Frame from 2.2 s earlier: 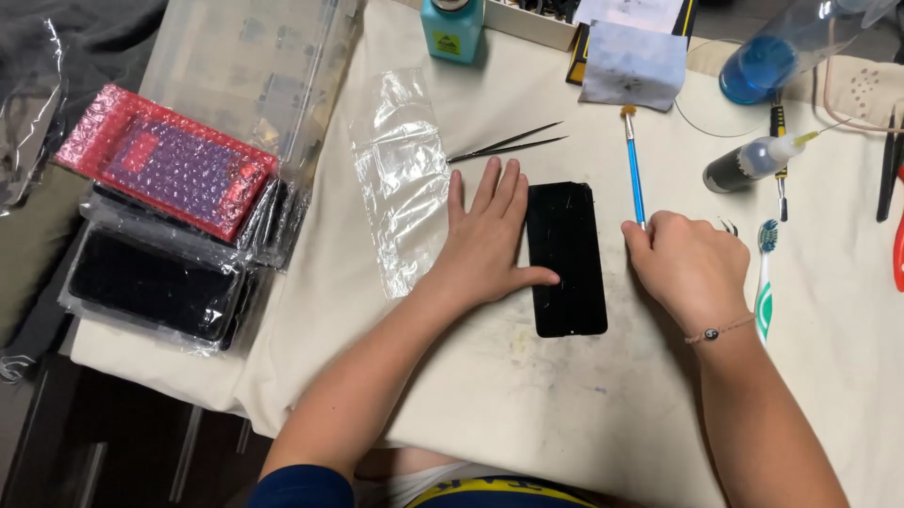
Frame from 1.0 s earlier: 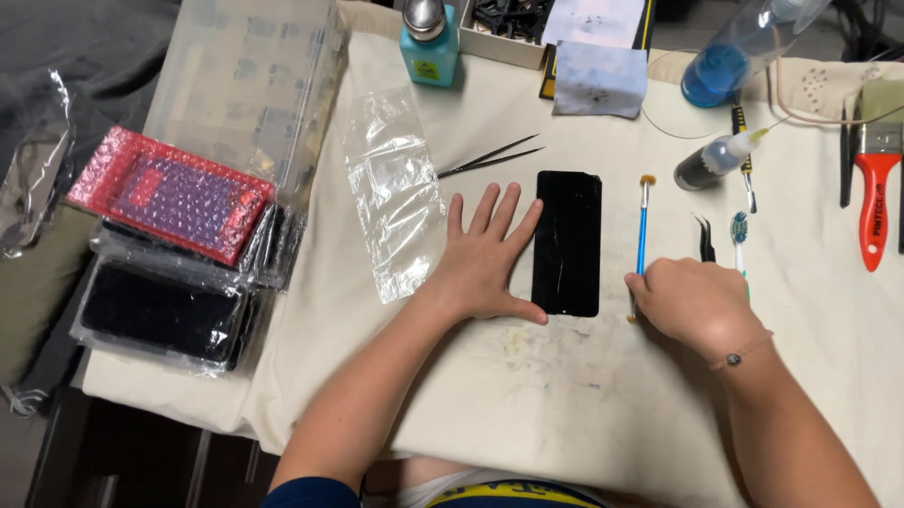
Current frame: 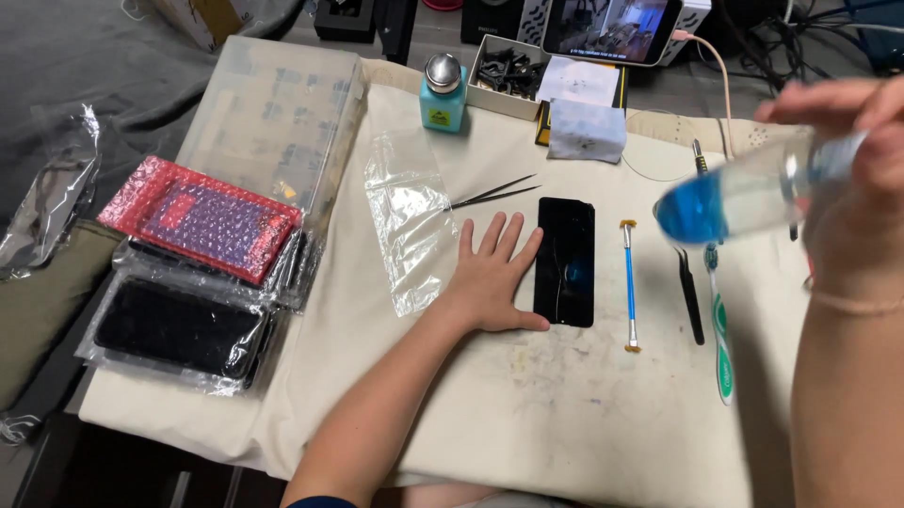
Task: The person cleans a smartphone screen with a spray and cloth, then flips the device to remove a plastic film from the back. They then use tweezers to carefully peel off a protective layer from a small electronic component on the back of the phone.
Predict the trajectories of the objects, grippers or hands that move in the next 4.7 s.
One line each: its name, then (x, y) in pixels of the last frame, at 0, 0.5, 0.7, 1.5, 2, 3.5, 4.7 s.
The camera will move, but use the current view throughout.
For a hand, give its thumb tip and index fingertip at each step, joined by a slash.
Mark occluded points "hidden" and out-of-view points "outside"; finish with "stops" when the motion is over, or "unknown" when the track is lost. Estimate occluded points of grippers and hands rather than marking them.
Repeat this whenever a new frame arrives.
clear spray bottle of blue liquid: (749, 195) (633, 334) (630, 389) (620, 405) (628, 409) (712, 117) (712, 117)
pale blue cleaning cloth: (586, 131) (586, 131) (586, 131) (586, 131) (586, 131) (589, 135) (579, 215)
right hand: (878, 134)/(855, 125) (624, 297)/(637, 261) (619, 329)/(614, 310) (606, 353)/(615, 362) (618, 367)/(614, 333) (604, 142)/(611, 141) (587, 230)/(584, 216)

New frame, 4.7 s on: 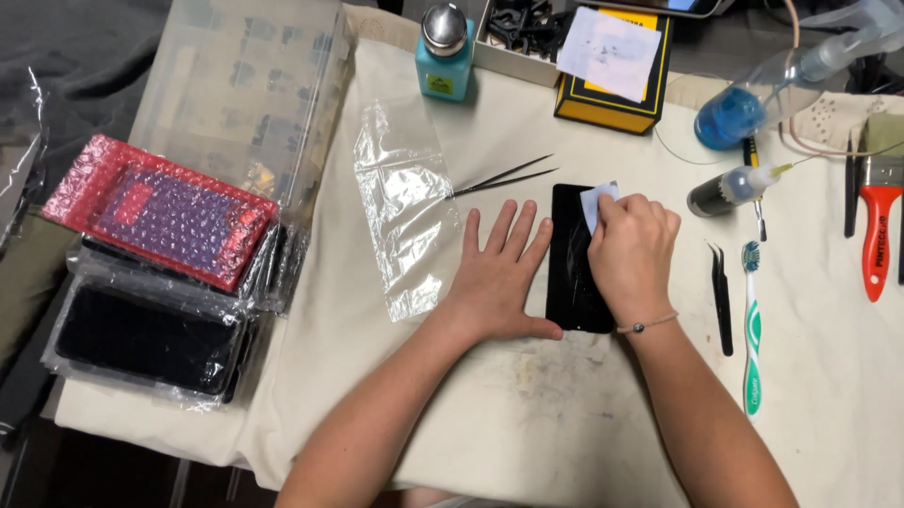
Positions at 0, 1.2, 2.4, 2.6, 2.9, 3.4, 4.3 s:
pale blue cleaning cloth: (597, 203) (587, 207) (584, 311) (609, 295) (617, 324) (603, 341) (572, 329)
right hand: (606, 217)/(602, 201) (580, 248)/(587, 198) (573, 376)/(544, 310) (598, 338)/(588, 283) (606, 340)/(601, 312) (623, 351)/(588, 337) (604, 344)/(556, 332)

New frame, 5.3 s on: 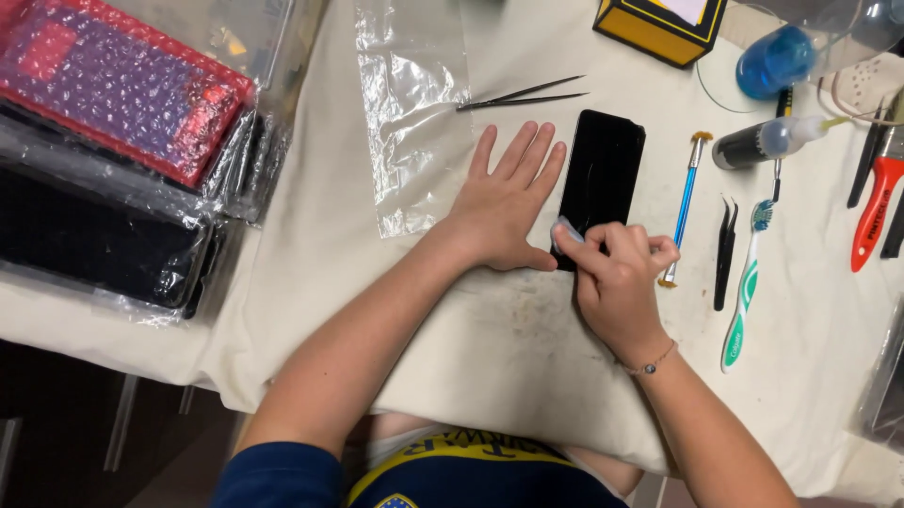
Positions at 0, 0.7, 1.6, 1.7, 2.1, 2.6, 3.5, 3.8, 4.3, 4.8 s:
pale blue cleaning cloth: (568, 230) (585, 135) (601, 138) (609, 127) (622, 153) (631, 148) (625, 180) (632, 124) (597, 264) (634, 119)
left hand: (554, 265)/(560, 146) (557, 268)/(559, 145) (559, 272)/(561, 148) (558, 275)/(565, 151) (558, 275)/(572, 156) (559, 272)/(573, 154) (556, 276)/(559, 154) (557, 276)/(556, 152) (526, 248)/(562, 140) (516, 196)/(563, 95)
right hand: (584, 247)/(553, 234) (596, 156)/(576, 135) (614, 160)/(589, 143) (619, 139)/(597, 124) (627, 172)/(608, 154) (637, 162)/(621, 145) (584, 239)/(571, 177) (583, 182)/(581, 114) (559, 335)/(546, 263) (583, 152)/(584, 97)

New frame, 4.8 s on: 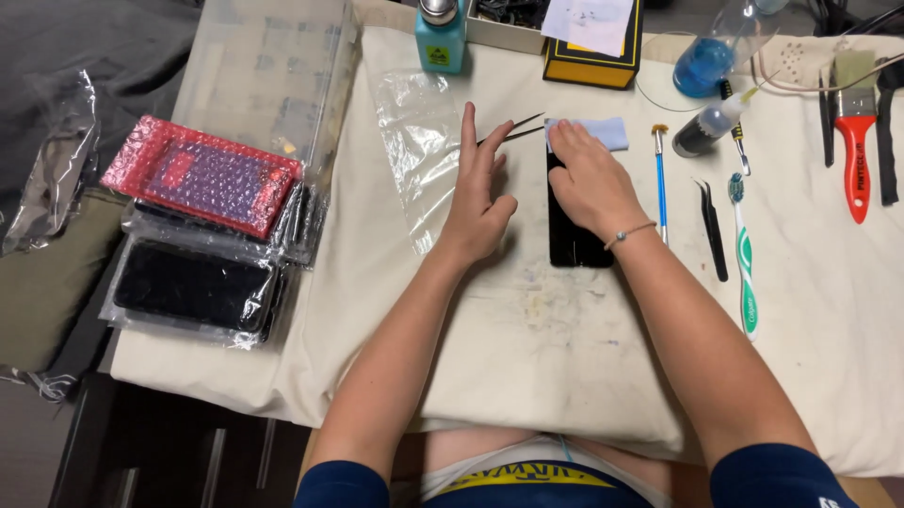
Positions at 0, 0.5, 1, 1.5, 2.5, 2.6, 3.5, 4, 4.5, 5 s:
black smartphone screen panel: (568, 233) (568, 233) (568, 233) (586, 207) (586, 197) (588, 199) (629, 181) (666, 171) (717, 125) (686, 123)
pale blue cleaning cloth: (593, 134) (605, 272) (730, 288) stops
clear plastic sleeve: (421, 155) (421, 155) (423, 141) (423, 146) (429, 161) (425, 159) (425, 165) (445, 173) (500, 170) (498, 179)
left hand: (500, 206)/(514, 122) (508, 196)/(488, 121) (468, 166)/(450, 134) (515, 182)/(488, 139) (447, 227)/(457, 234) (467, 221)/(466, 232) (534, 219)/(521, 200) (523, 236)/(526, 251) (546, 211)/(551, 208) (543, 200)/(549, 196)
right hand: (559, 169)/(551, 129) (572, 302)/(555, 267) (611, 236)/(625, 200) (590, 211)/(592, 176) (621, 202)/(645, 178) (623, 205)/(646, 186) (658, 202)/(694, 194) (685, 194)/(718, 194) (741, 140)/(819, 117) (715, 123)/(773, 85)

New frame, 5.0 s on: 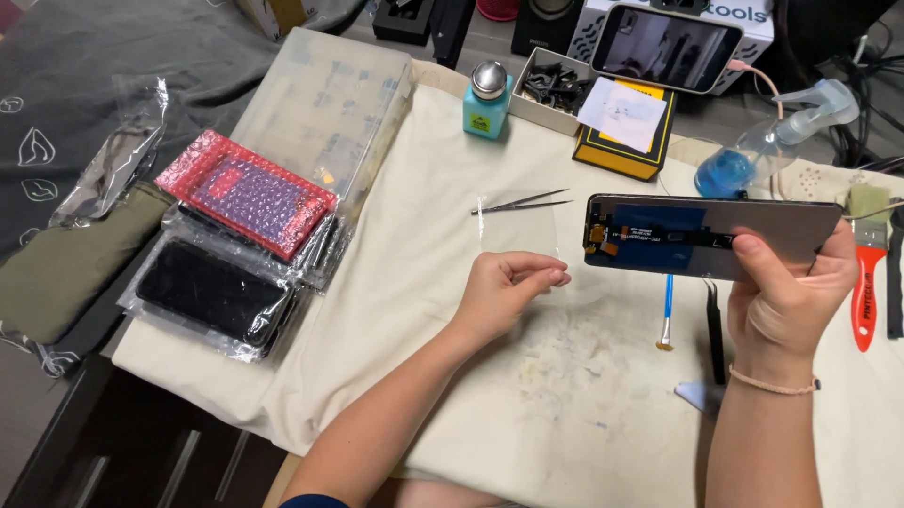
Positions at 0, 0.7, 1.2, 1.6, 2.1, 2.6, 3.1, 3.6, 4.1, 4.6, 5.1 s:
black smartphone screen panel: (706, 237) (678, 239) (630, 244) (644, 238) (643, 248) (638, 253) (631, 259) (625, 266) (579, 300) (576, 290) (546, 313)
clear plastic sleeve: (520, 247) (529, 326) (481, 362) (485, 378) (491, 377) (507, 359) (506, 360) (502, 369) (497, 377) (514, 385) (521, 357)
left hand: (560, 274)/(566, 271) (484, 272)/(499, 271) (508, 266)/(496, 263) (534, 262)/(541, 269) (541, 279)/(546, 290) (547, 279)/(548, 268) (545, 274)/(550, 253) (541, 266)/(545, 241) (561, 286)/(563, 260) (562, 291)/(566, 300) (553, 270)/(560, 263)
right hand: (735, 235)/(793, 212) (707, 241)/(746, 223) (659, 238)/(682, 235) (671, 240)/(701, 220) (669, 244)/(692, 229) (662, 249)/(686, 226) (656, 252)/(675, 232) (649, 258)/(667, 248) (592, 293)/(609, 261) (614, 260)/(628, 232) (596, 278)/(594, 259)

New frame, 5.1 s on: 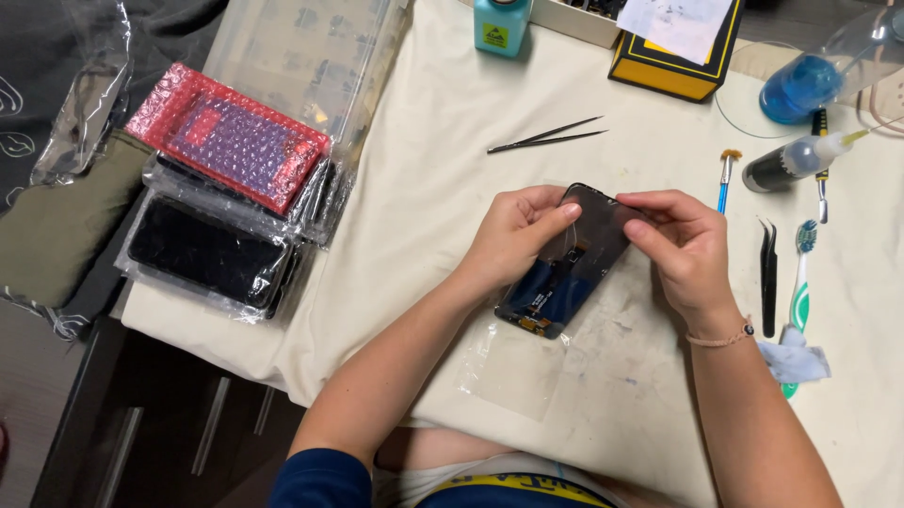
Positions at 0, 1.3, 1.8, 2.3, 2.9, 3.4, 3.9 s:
black smartphone screen panel: (568, 261) (563, 235) (562, 238) (551, 224) (198, 278) (198, 267) (211, 272)
clear plastic sleeve: (540, 310) (574, 225) (562, 238) (550, 221) (189, 281) (194, 270) (206, 275)
left hand: (579, 214)/(586, 205) (546, 221)/(567, 181) (497, 235)/(536, 226) (512, 235)/(518, 221) (174, 276)/(165, 300) (155, 285)/(124, 294) (165, 229)/(72, 213)
right hand: (628, 222)/(627, 199) (614, 222)/(636, 182) (624, 226)/(616, 234) (590, 227)/(596, 249) (643, 201)/(633, 211) (635, 189)/(613, 197) (633, 190)/(621, 201)

